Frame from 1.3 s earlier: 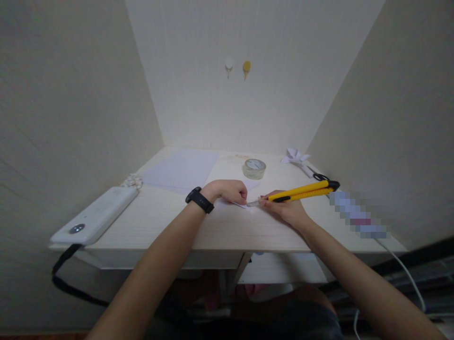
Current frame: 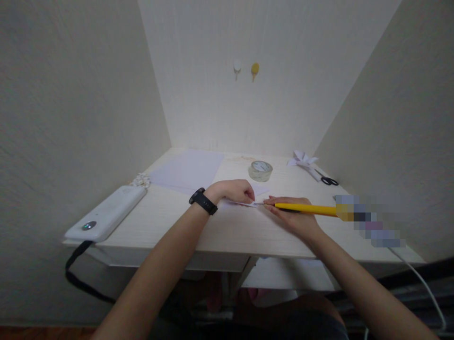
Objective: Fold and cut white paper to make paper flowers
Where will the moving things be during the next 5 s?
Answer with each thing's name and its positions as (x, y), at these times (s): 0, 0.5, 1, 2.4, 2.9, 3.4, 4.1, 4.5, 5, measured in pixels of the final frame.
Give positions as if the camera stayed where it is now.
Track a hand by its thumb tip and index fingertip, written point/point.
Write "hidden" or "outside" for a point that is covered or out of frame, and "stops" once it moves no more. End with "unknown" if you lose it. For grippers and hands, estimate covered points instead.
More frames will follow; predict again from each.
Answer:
yellow utility knife: (311, 209) (309, 226) (319, 223) hidden (342, 168) (326, 158) (309, 175) (303, 184) (304, 204)
narrow white paper strip: (240, 203) (240, 203) (241, 198) (241, 197) (239, 192) (234, 189) (240, 198) (240, 201) (241, 207)
left hand: (249, 204)/(251, 205) (250, 202)/(257, 203) (258, 196)/(262, 195) (254, 195)/(257, 196) (252, 183)/(256, 184) (254, 172)/(254, 174) (265, 200)/(263, 200) (265, 205)/(264, 206) (263, 215)/(263, 217)

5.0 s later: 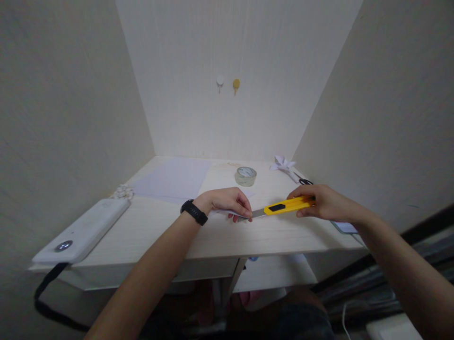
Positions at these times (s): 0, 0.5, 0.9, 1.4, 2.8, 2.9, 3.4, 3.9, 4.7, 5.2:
yellow utility knife: (285, 206) (291, 184) (277, 186) (274, 188) (284, 189) (278, 187) stops
white paper square folded into a triangle: (245, 195) (245, 195) (245, 195) (245, 195) (253, 205) (259, 199) (242, 209) (232, 219) (230, 225) (229, 223)
narrow white paper strip: (230, 212) (222, 192) (217, 194) (228, 197) (205, 200) (205, 200) hidden hidden hidden hidden
left hand: (250, 219)/(250, 220) (236, 172)/(237, 175) (228, 172)/(227, 174) (228, 179)/(229, 179) (243, 209)/(241, 212) (246, 204)/(243, 208) (241, 197)/(239, 201) (234, 206)/(234, 208) (232, 212)/(230, 212) (231, 212)/(230, 212)
right hand: (295, 214)/(288, 201) (293, 191)/(296, 191) (276, 190)/(283, 189) (274, 192)/(282, 191) (276, 190)/(281, 188) (275, 184)/(276, 183) (252, 190)/(253, 191) (242, 206)/(241, 208) (257, 211)/(252, 212) (255, 208)/(253, 210)

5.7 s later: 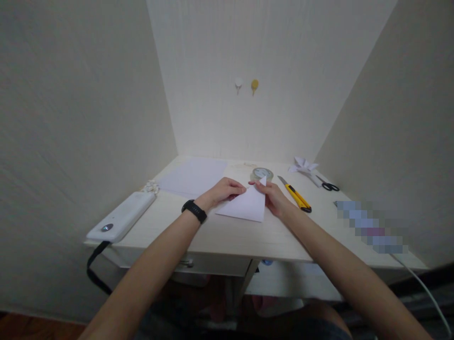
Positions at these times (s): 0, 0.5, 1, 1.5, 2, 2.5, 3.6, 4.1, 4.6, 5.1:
white paper square folded into a triangle: (248, 204) (273, 194) (261, 203) (253, 184) (253, 180) (260, 179) (255, 182) (254, 181) (251, 184) (262, 193)
left hand: (247, 192)/(245, 195) (247, 196)/(245, 199) (255, 196)/(252, 198) (245, 183)/(244, 186) (255, 193)/(245, 175) (255, 188)/(254, 178) (236, 179)/(236, 182) (234, 181)/(236, 180) (232, 182)/(234, 178) (236, 175)/(242, 181)
right hand: (255, 183)/(252, 184) (280, 172)/(279, 175) (262, 179)/(265, 181) (269, 175)/(265, 179) (261, 177)/(264, 185) (262, 180)/(261, 183) (267, 184)/(268, 181) (274, 183)/(273, 169) (271, 198)/(263, 184) (273, 200)/(269, 194)

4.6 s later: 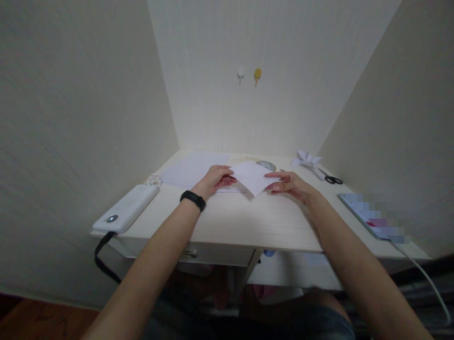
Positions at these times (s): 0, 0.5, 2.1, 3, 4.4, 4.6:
white paper square folded into a triangle: (253, 177) (264, 185) (254, 196) (254, 180) (269, 177) (269, 176)
left hand: (234, 174)/(236, 170) (238, 167)/(245, 174) (252, 172)/(251, 188) (249, 172)/(245, 168) (256, 175)/(253, 170) (256, 176)/(254, 171)
right hand: (274, 190)/(266, 177) (275, 192)/(271, 186) unknown

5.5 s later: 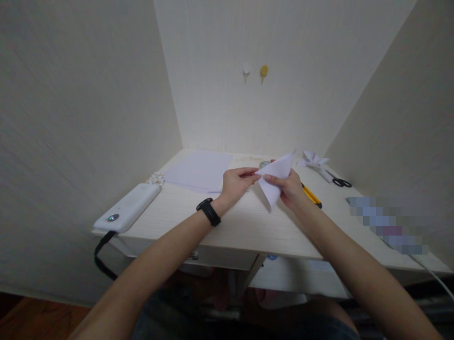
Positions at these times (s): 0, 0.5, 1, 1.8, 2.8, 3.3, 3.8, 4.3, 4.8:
white paper square folded into a triangle: (274, 178) (274, 178) (274, 178) (274, 178) (275, 178) (273, 179) (265, 163) (254, 183) (256, 185)
left hand: (261, 176)/(258, 169) (261, 175)/(261, 170) (261, 174)/(262, 171) (261, 177)/(263, 172) (261, 177)/(262, 170) (259, 175)/(260, 169) (250, 166)/(248, 161) (250, 167)/(246, 165) (251, 170)/(249, 166)
right hand: (265, 176)/(273, 163) (265, 177)/(273, 164) (266, 177)/(272, 164) (265, 178)/(271, 165) (266, 178)/(273, 163) (272, 167)/(274, 165) (263, 144)/(268, 148) (246, 166)/(250, 168) (250, 157)/(253, 159)

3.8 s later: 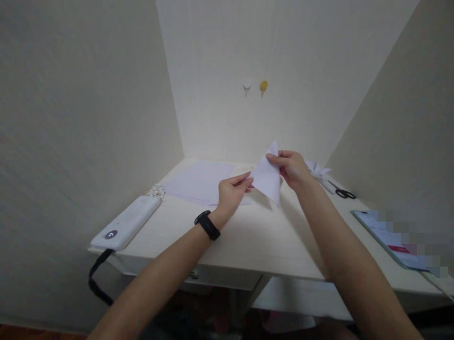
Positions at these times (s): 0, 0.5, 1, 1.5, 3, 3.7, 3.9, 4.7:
white paper square folded into a triangle: (268, 176) (257, 196) (260, 198) (262, 197) (258, 201) (252, 194) (251, 194) (247, 192)
left hand: (253, 178)/(251, 173) (253, 180)/(249, 177) (254, 182)/(252, 178) (257, 182)/(254, 178) (254, 184)/(251, 181) (248, 182)/(245, 179) (246, 181)/(242, 178) (243, 179)/(239, 175)
right hand: (266, 157)/(271, 161) (249, 179)/(254, 181) (253, 170)/(256, 171) (256, 166)/(258, 167) (252, 170)/(256, 176) (251, 174)/(256, 181) (249, 179)/(255, 184) (250, 192)/(257, 194)

